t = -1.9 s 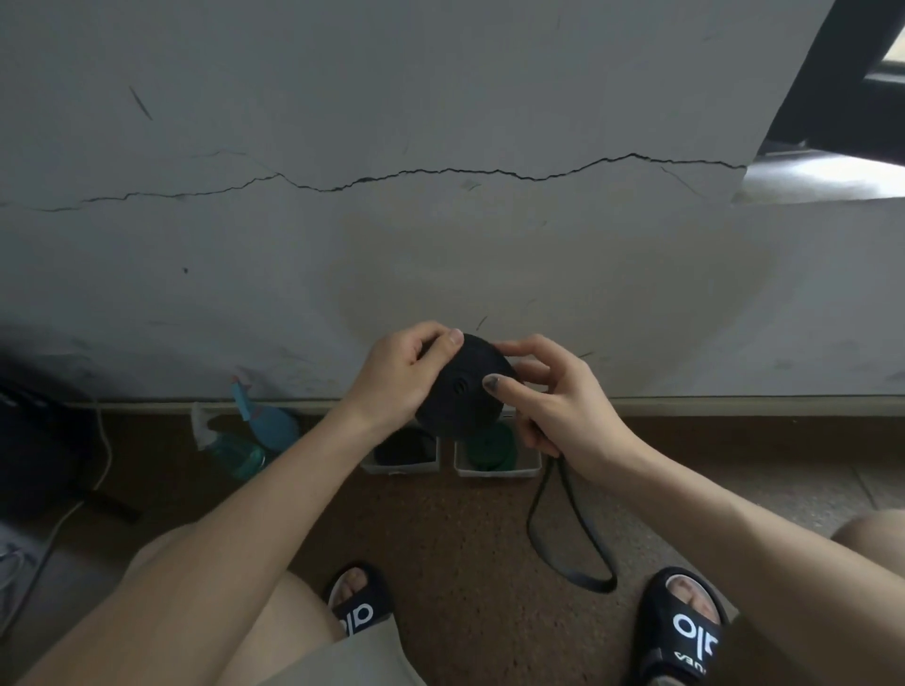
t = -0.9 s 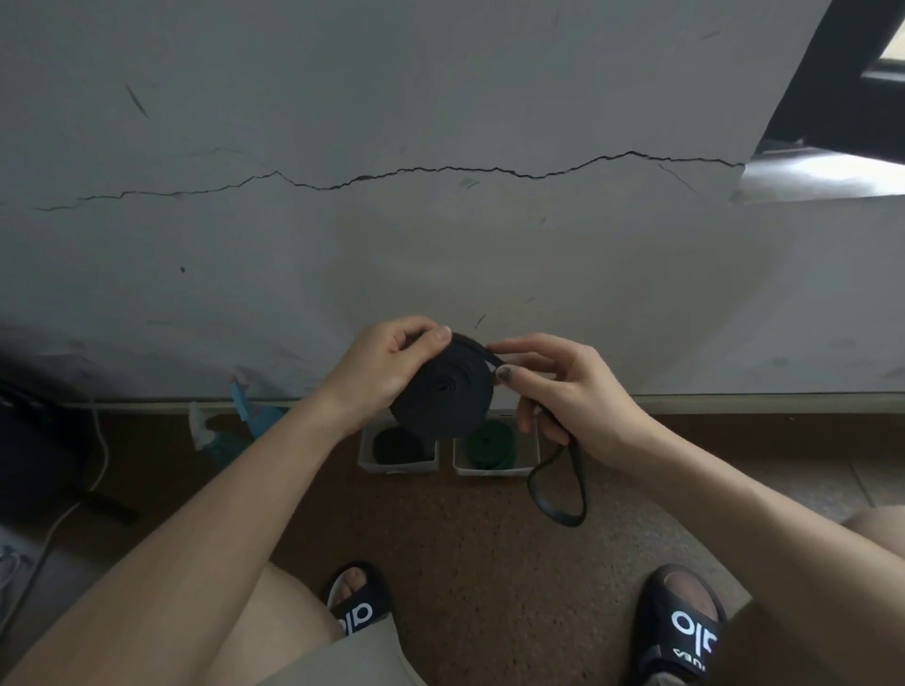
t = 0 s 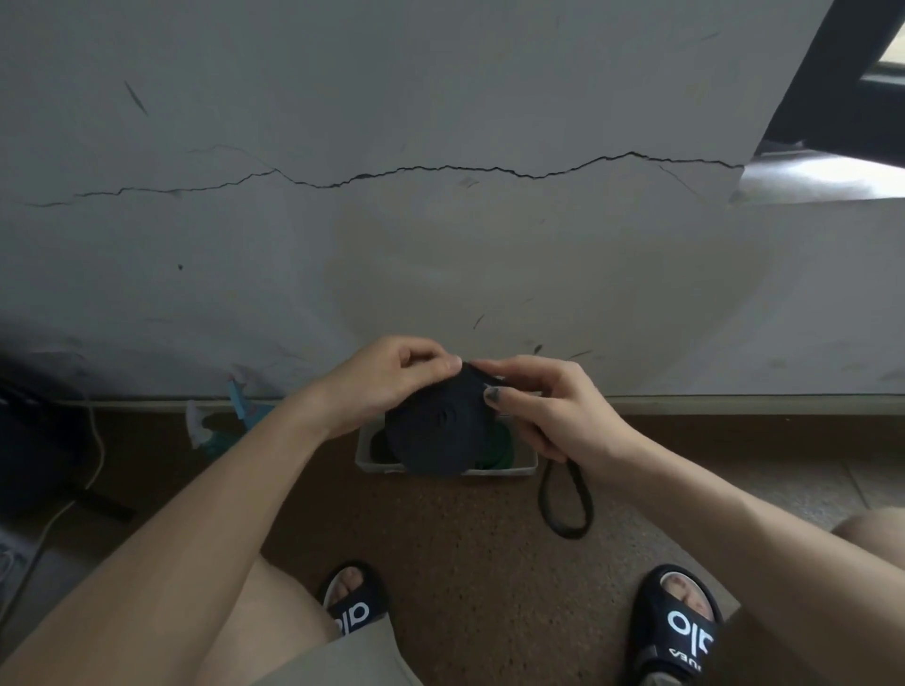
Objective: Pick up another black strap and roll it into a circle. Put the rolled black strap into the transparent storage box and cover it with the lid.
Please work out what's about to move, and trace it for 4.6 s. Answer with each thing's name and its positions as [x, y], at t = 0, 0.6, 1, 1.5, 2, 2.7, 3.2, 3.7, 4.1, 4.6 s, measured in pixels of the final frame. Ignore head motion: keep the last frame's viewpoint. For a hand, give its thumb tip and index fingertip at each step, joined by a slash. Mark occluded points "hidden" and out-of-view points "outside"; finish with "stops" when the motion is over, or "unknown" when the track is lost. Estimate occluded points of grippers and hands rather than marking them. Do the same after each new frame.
black rolled strap: [441, 419] [451, 404] [451, 396] [446, 377] [405, 373] [395, 423] [398, 438] [399, 434] stops
left hand: [458, 356]/[463, 377] [459, 332]/[466, 354] [456, 325]/[460, 357] [442, 320]/[454, 329] [381, 319]/[400, 327] [360, 410]/[368, 415] [393, 438]/[374, 423] [393, 443]/[390, 427] [395, 452]/[401, 433] [399, 451]/[402, 426]
right hand: [495, 389]/[476, 366] [494, 384]/[481, 350] [500, 364]/[487, 357] [497, 347]/[478, 335] [456, 342]/[452, 334] [414, 415]/[426, 400] [418, 431]/[419, 439] [415, 428]/[414, 431] [413, 433]/[418, 427] [414, 438]/[426, 424]

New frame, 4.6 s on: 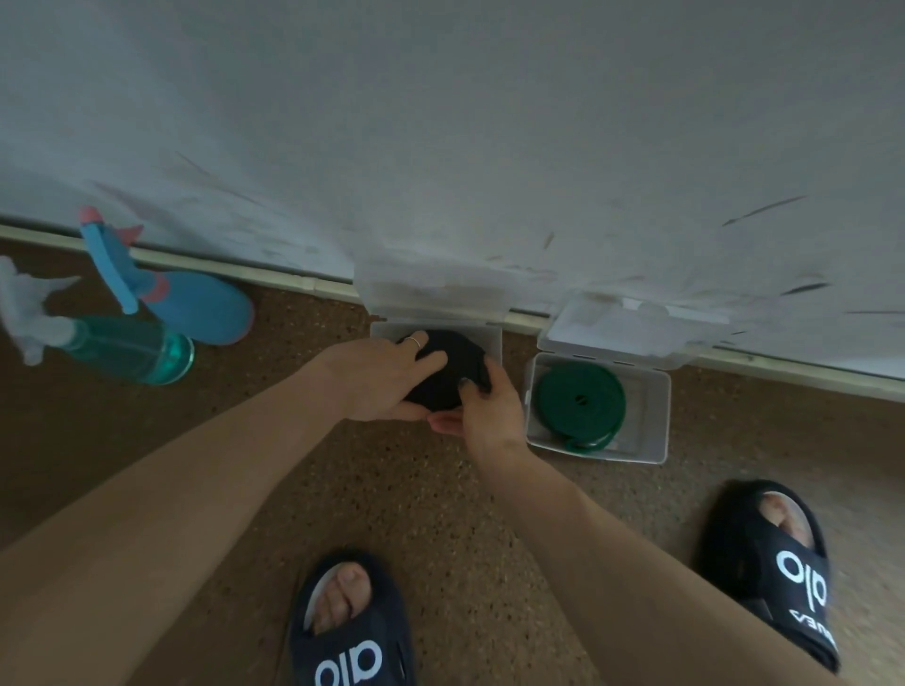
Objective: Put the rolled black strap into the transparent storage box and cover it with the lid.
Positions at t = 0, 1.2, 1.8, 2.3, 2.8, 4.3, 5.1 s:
black rolled strap: [450, 368] [440, 360] [428, 367] hidden hidden hidden hidden
transparent lidded box with dark contents: [437, 337] [437, 337] [437, 337] [436, 360] stops
left hand: [440, 406]/[445, 355] [421, 396]/[434, 379] [378, 344]/[351, 300] [408, 424]/[421, 323] [411, 398]/[421, 315] [420, 384]/[404, 297] [419, 388]/[393, 294]
right hand: [465, 379]/[482, 352] [425, 393]/[487, 352] [519, 337]/[546, 288] [481, 413]/[462, 349] [455, 393]/[458, 320] [441, 392]/[461, 330] [445, 392]/[496, 301]

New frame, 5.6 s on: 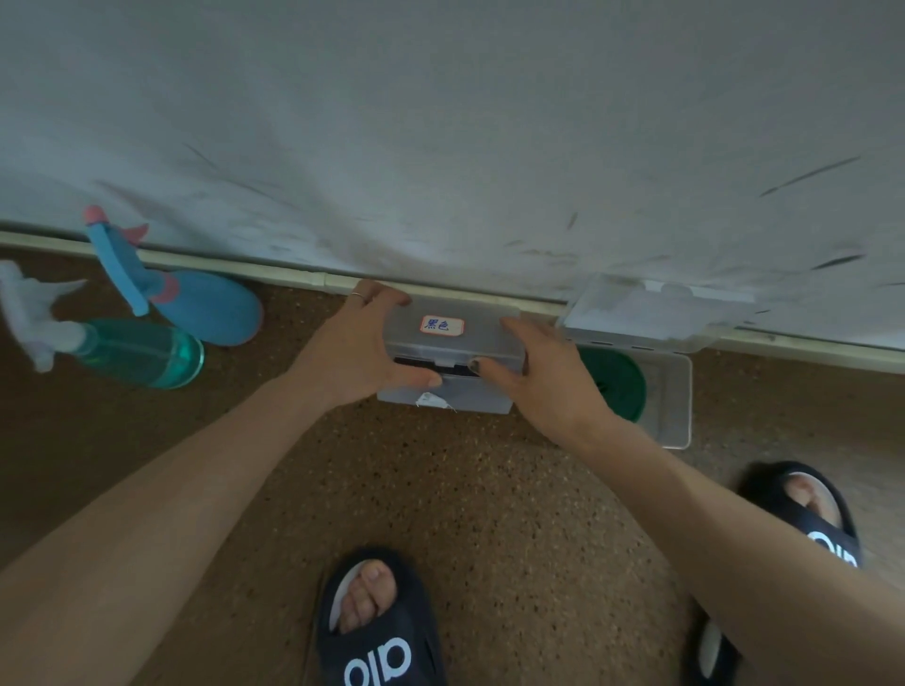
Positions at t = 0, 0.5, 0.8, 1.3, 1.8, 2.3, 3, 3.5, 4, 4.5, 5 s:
transparent lidded box with dark contents: [450, 354] [450, 353] [449, 353] [448, 353] [452, 353] [454, 351] [454, 340] [429, 339] stops
transparent lidded box with green roll: [628, 385] [628, 385] [628, 385] [628, 385] [628, 385] [628, 385] [628, 385] [652, 385] [630, 394] [629, 393] [622, 392]
left hand: [442, 380]/[412, 299] [439, 377]/[405, 281] [437, 374]/[397, 296] [433, 369]/[394, 300] [431, 367]/[414, 324] [432, 367]/[430, 325] [409, 368]/[431, 340] [635, 351]/[584, 269] [597, 428]/[636, 369] [599, 431]/[623, 339] [592, 432]/[614, 343]
right hand: [481, 358]/[500, 320] [476, 370]/[498, 325] [483, 355]/[512, 316] [469, 372]/[505, 319] [472, 370]/[502, 321] [470, 370]/[496, 322] [503, 398]/[496, 325] [695, 326]/[714, 289] [654, 442]/[657, 364] [638, 440]/[665, 348] [633, 433]/[656, 356]

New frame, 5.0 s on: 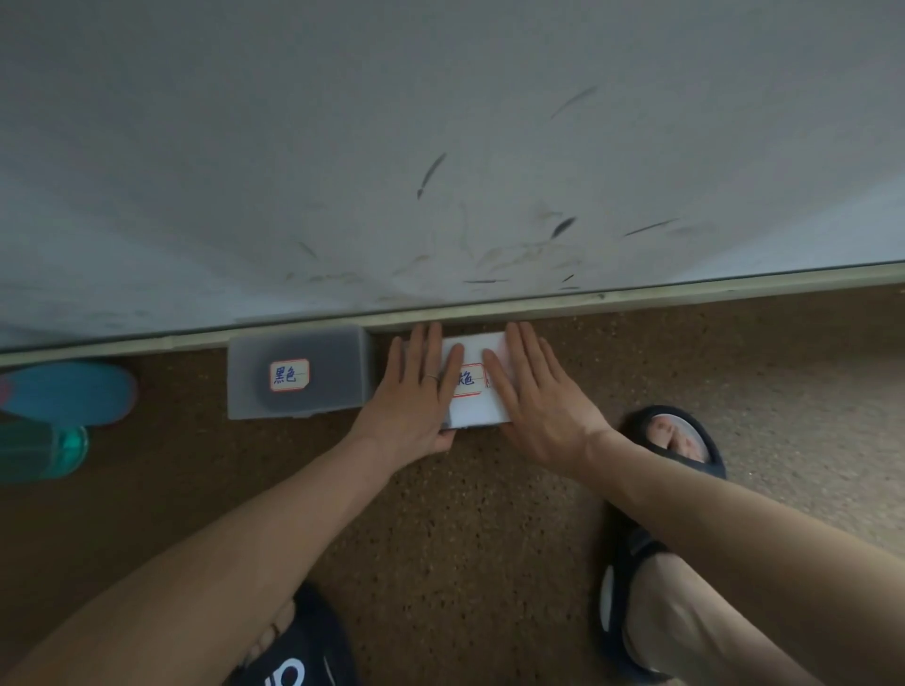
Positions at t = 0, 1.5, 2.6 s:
left hand: [459, 423]/[454, 337] [466, 417]/[460, 336] [444, 412]/[449, 332]
right hand: [493, 415]/[494, 339] [489, 415]/[486, 339] [504, 407]/[500, 316]

